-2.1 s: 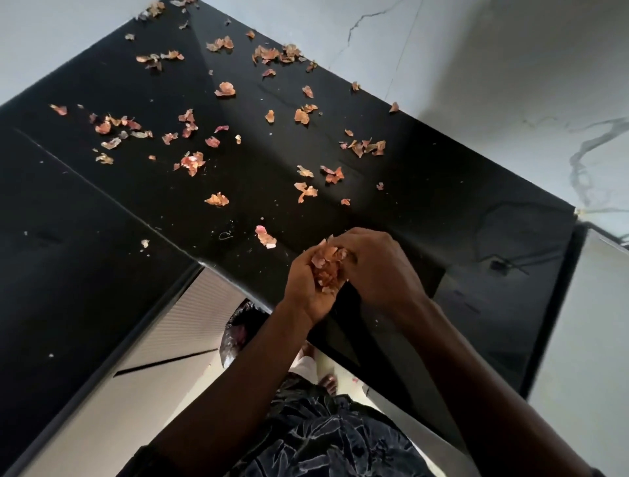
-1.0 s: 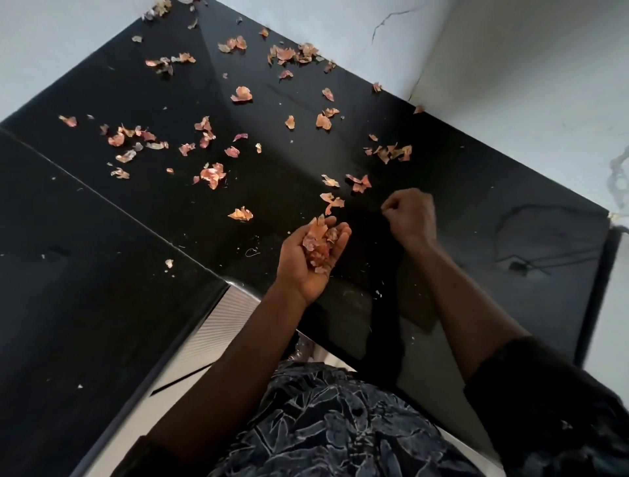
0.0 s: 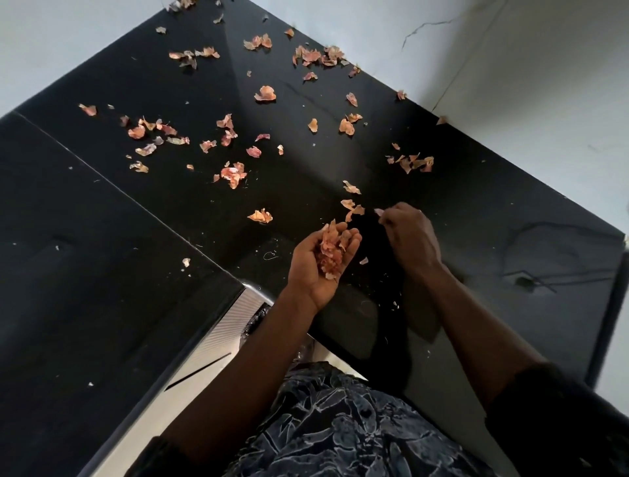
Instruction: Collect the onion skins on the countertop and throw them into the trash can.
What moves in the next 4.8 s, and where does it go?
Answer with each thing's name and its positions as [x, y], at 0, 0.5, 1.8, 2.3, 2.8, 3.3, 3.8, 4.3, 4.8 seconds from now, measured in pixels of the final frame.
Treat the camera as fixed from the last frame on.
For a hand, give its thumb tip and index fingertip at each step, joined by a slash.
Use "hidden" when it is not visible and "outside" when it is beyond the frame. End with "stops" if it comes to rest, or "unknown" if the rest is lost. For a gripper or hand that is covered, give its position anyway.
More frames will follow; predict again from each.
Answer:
handful of onion skins: [330, 253] [341, 261] [260, 295] [280, 308] [323, 322] [347, 305] [317, 299] [315, 299] [313, 291]
reddish onion skin: [379, 212] [386, 224] hidden hidden hidden hidden hidden hidden hidden
long pink onion skin: [305, 252] [305, 252] [259, 268] [279, 279] hidden hidden hidden hidden hidden
left hand: [329, 232]/[347, 230] [342, 241]/[360, 241] [251, 271]/[269, 264] [273, 284]/[291, 280] [319, 295]/[338, 298] [341, 286]/[363, 284] [312, 277]/[333, 274] [308, 278]/[329, 272] [305, 274]/[324, 264]
right hand: [384, 222]/[380, 222] [391, 236]/[388, 229] [315, 266]/[305, 257] [359, 250]/[354, 243] [327, 296]/[323, 290] [378, 277]/[369, 263] [366, 276]/[362, 262] [366, 271]/[356, 250] [353, 256]/[357, 253]

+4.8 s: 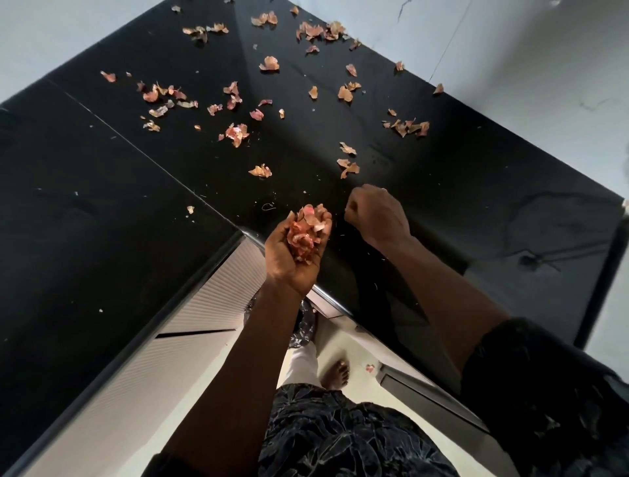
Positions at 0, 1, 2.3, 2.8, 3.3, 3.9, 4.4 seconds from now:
handful of onion skins: [306, 233] [303, 209] [307, 196] [302, 194] [311, 193] [314, 240] [295, 263]
curved tan onion skin: [350, 170] [350, 170] [336, 161] [335, 159] [352, 171] stops
small tan onion skin: [343, 162] [343, 162] [333, 157] [344, 150] [356, 143] hidden hidden
left hand: [297, 215]/[316, 209] [292, 191]/[312, 189] [296, 183]/[316, 180] [292, 180]/[312, 176] [301, 179]/[321, 176] [309, 219]/[326, 216] [282, 249]/[303, 245]
right hand: [345, 205]/[349, 204] [360, 142]/[355, 150] [338, 160]/[343, 156] [335, 151]/[335, 149] [359, 142]/[359, 137] [310, 221]/[304, 215] [325, 241]/[315, 235]

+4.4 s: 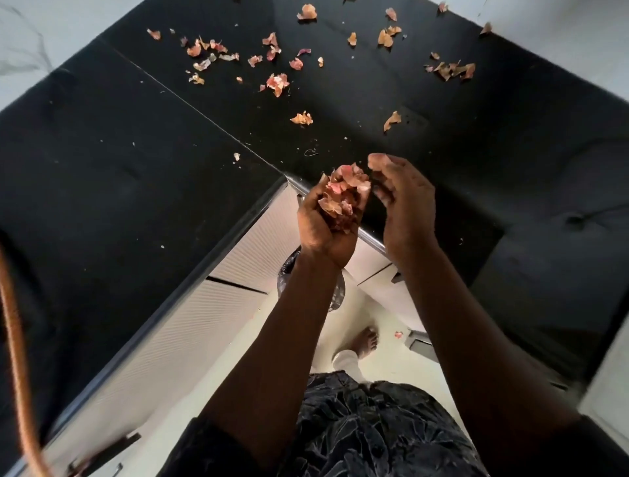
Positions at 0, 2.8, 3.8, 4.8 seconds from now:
curved tan onion skin: [392, 121] [392, 121] [386, 134] [393, 135]
left hand: [330, 183]/[351, 179] [357, 226]/[341, 167] [354, 111]/[361, 113] [399, 100]/[414, 106]
right hand: [377, 166]/[366, 162] [382, 198]/[408, 168] [395, 125]/[387, 117] [476, 70]/[471, 71]

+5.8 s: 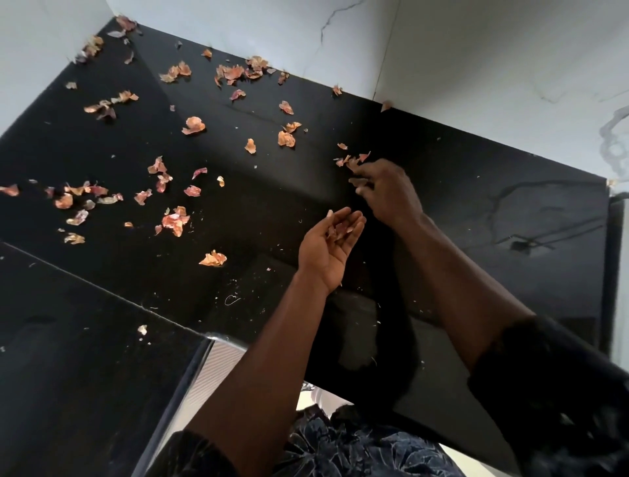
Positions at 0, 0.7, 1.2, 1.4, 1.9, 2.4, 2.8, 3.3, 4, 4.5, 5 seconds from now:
bunch of brown onion skins: [341, 230] [331, 232] [328, 232] [327, 232] [327, 234] [329, 234] [328, 231] [326, 234] [324, 213] [317, 204] [332, 186]
left hand: [333, 218]/[351, 217] [319, 219]/[339, 218] [313, 221]/[334, 220] [314, 223]/[334, 220] [311, 221]/[333, 220] [316, 223]/[336, 221] [313, 218]/[335, 217] [313, 223]/[334, 221] [310, 202]/[330, 199] [305, 192]/[325, 189] [324, 173]/[341, 169]
right hand: [360, 186]/[356, 172] [367, 160]/[360, 147] [377, 173]/[373, 169] [374, 177]/[374, 167] [342, 193]/[336, 186] [356, 171]/[355, 168] [342, 208]/[340, 202] [337, 170]/[331, 156] [333, 179]/[329, 175] [345, 154]/[338, 155] [359, 134]/[356, 130]

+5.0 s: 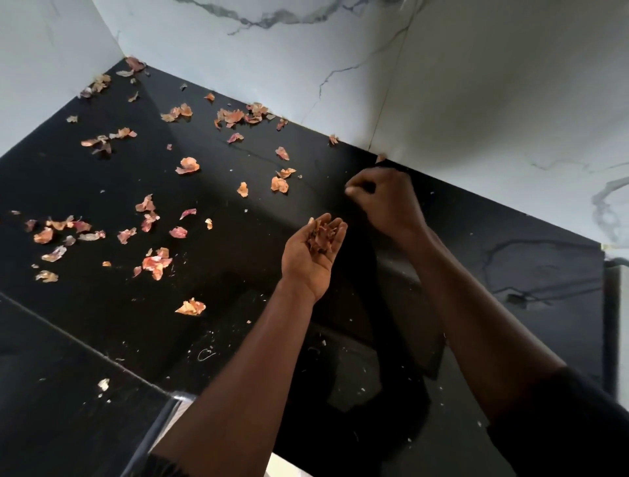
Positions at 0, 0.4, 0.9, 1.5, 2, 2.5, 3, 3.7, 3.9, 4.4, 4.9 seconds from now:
bunch of brown onion skins: [322, 236] [315, 241] [299, 242] [276, 249] [243, 256] [268, 260] [258, 276] [253, 272] [250, 274] [250, 281] [217, 280]
triangular onion skin: [380, 157] [365, 149] hidden hidden hidden hidden hidden hidden hidden hidden hidden
oval pink onion skin: [282, 153] [282, 153] [282, 153] [282, 153] [289, 167] [297, 182] [296, 224] hidden hidden hidden hidden
narrow orange onion skin: [286, 172] [286, 172] [286, 172] [286, 172] [286, 172] [286, 172] [286, 172] [291, 189] [302, 193] hidden hidden
left hand: [314, 224]/[331, 220] [308, 228]/[325, 224] [291, 231]/[309, 227] [266, 232]/[282, 225] [232, 243]/[252, 236] [259, 245]/[279, 240] [246, 263]/[266, 257] [242, 255]/[262, 249] [241, 257]/[259, 253] [240, 267]/[258, 259] [207, 262]/[229, 257]
right hand: [351, 188]/[348, 184] [365, 172]/[361, 168] [346, 167]/[339, 165] [272, 231]/[268, 225] [289, 168]/[280, 161] [307, 180]/[306, 185] [297, 224]/[293, 218] [294, 190]/[290, 191] [308, 187]/[310, 195] [250, 259]/[238, 259] [277, 190]/[276, 181]

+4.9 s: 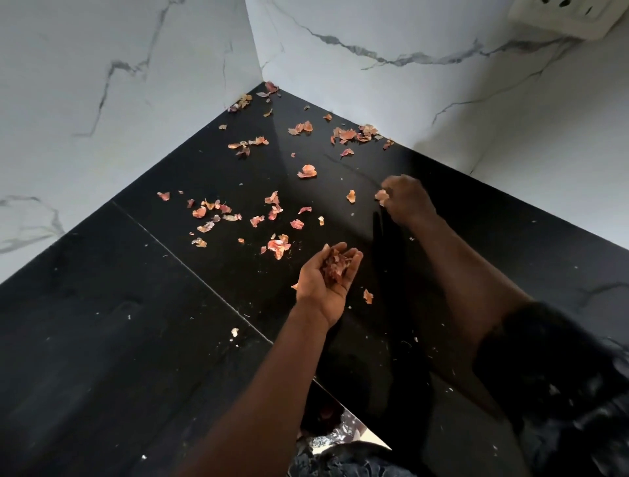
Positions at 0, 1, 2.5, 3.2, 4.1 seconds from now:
bunch of brown onion skins: [336, 266] [336, 266] [321, 265] [333, 271] [315, 269]
round orange onion skin: [381, 197] [340, 263] [322, 265] [337, 268] [321, 267]
left hand: [331, 249]/[348, 248] [332, 251]/[350, 252] [317, 250]/[335, 250] [327, 258]/[346, 258] [309, 255]/[328, 255]
right hand: [384, 200]/[383, 192] [373, 247]/[363, 234] [369, 245]/[369, 248] [379, 247]/[377, 242] [369, 260]/[367, 263]

